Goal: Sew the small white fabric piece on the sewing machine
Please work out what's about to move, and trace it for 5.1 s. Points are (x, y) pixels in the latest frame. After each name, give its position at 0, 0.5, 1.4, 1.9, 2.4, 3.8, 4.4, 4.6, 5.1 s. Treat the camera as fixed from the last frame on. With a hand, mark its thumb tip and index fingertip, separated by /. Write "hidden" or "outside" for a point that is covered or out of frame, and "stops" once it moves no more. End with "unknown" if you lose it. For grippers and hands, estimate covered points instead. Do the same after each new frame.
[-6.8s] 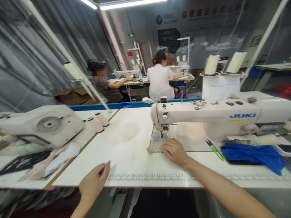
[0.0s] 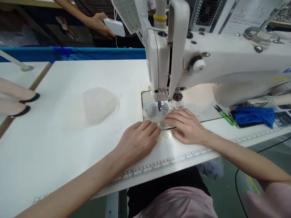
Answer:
small sheer white fabric piece: (160, 121) (161, 119) (161, 112) (162, 115) (160, 113) stops
left hand: (155, 133)/(157, 134) (147, 128)/(155, 131) (161, 116)/(160, 122) (157, 126)/(164, 121) (159, 127)/(164, 120) (158, 122)/(162, 116) (157, 120)/(163, 113) (157, 119)/(162, 113) (160, 121)/(162, 109)
right hand: (174, 127)/(164, 123) (168, 122)/(165, 124) (168, 112)/(165, 114) (169, 121)/(167, 124) (169, 121)/(167, 124) (165, 120)/(163, 117) (166, 117)/(167, 117) stops

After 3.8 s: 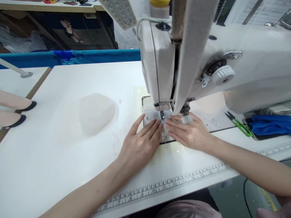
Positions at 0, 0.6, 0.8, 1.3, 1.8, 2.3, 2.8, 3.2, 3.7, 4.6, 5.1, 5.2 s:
left hand: (161, 134)/(165, 127) (160, 131)/(166, 123) (160, 130)/(165, 122) (163, 132)/(166, 119) (151, 127)/(158, 122) (152, 129)/(162, 122) (154, 132)/(164, 123) (154, 132)/(164, 123) (154, 132)/(164, 123) (154, 134)/(164, 126) (154, 133)/(164, 124) (155, 132)/(164, 123)
right hand: (169, 132)/(167, 127) (170, 127)/(170, 127) (170, 127)/(169, 125) (169, 126)/(168, 125) (169, 134)/(163, 130) (164, 140)/(164, 131) (171, 128)/(171, 124) (170, 128)/(169, 122) (171, 127)/(169, 123) (175, 132)/(167, 132) (176, 131)/(166, 130) (176, 130)/(166, 129)

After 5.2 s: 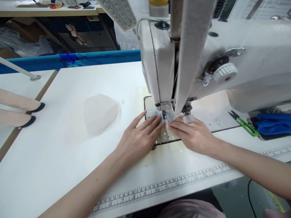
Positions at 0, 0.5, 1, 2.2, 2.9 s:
small sheer white fabric piece: (165, 122) (164, 121) (164, 120) (165, 118) (161, 140)
left hand: (157, 132)/(166, 123) (156, 131)/(166, 122) (158, 131)/(165, 121) (159, 125)/(163, 114) (159, 144)/(152, 145)
right hand: (178, 130)/(168, 129) (180, 126)/(169, 125) (180, 126)/(169, 126) (177, 125)/(172, 120) (177, 154)/(168, 140)

